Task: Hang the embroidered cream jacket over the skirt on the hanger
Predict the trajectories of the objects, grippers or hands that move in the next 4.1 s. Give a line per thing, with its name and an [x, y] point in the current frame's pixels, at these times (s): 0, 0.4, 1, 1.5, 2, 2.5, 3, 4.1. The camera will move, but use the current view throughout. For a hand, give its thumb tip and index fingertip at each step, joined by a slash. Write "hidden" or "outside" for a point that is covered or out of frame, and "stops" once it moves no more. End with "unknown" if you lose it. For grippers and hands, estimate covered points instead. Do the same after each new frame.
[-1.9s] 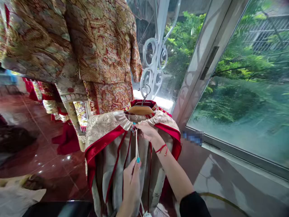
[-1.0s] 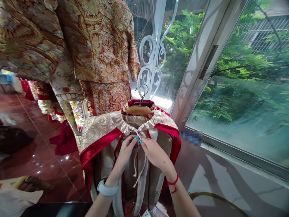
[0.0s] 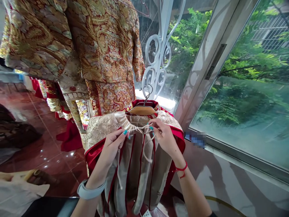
cream skirt with red trim: [135, 162] [135, 157] [136, 156] [135, 155] [135, 156] [135, 159] [134, 159] [132, 155]
left hand: [128, 133]/[128, 140] [134, 137]/[133, 142] [134, 134]/[137, 134] [141, 131]/[147, 128] [133, 129]/[137, 130] [131, 128]/[131, 132] [128, 136]/[126, 140] [120, 145]/[125, 135]
right hand: [153, 129]/[148, 126] [152, 132]/[150, 130] [156, 132]/[152, 132] [139, 131]/[138, 134] [153, 127]/[148, 128] [154, 123]/[153, 128] [157, 128]/[158, 133] [172, 130]/[170, 126]

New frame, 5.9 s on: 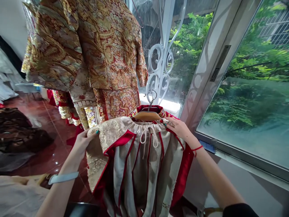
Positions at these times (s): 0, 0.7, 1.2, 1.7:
right hand: [166, 125]/[162, 119] [168, 123]/[164, 117] [168, 121]/[164, 118] [171, 119]/[166, 121]

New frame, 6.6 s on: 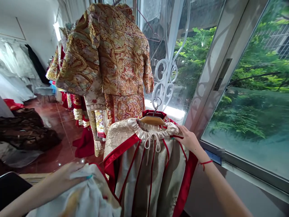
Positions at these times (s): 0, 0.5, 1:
cream skirt with red trim: [149, 169] [158, 166] [157, 165]
embroidered cream jacket: [81, 196] [96, 172] [110, 150]
right hand: [176, 136]/[174, 125] [183, 134]/[176, 130] [182, 136]/[174, 130]

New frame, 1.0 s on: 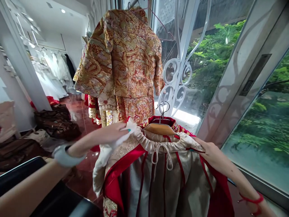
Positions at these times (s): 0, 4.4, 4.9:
cream skirt with red trim: [160, 178] [164, 183] [164, 183]

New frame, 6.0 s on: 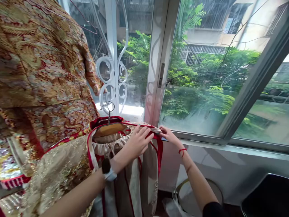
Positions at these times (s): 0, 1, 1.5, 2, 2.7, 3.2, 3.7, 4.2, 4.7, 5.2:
embroidered cream jacket: [68, 175] [98, 161] [132, 147] [124, 150] [136, 150] [142, 153] [112, 156] [100, 170] [96, 174] [100, 180]
right hand: [158, 134]/[159, 133] [169, 145]/[165, 140] [167, 177]/[161, 162] [163, 165]/[162, 159] [172, 172]/[167, 165] outside/[159, 207] [133, 206]/[131, 200] [150, 131]/[146, 130] [141, 143]/[139, 135] [137, 138]/[138, 130]

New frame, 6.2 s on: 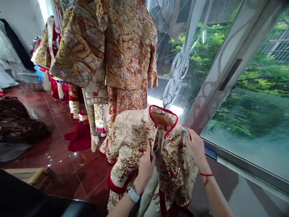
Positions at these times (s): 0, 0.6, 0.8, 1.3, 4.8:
embroidered cream jacket: [147, 154] [146, 145] [148, 149] [147, 151] [142, 154]
left hand: [151, 152]/[149, 139] [127, 167]/[127, 164] [146, 177]/[146, 167] [159, 168]/[160, 160] [146, 178]/[147, 171]
right hand: [186, 132]/[183, 127] [176, 170]/[176, 167] [167, 177]/[166, 169] [159, 177]/[159, 161] [150, 196]/[146, 189]

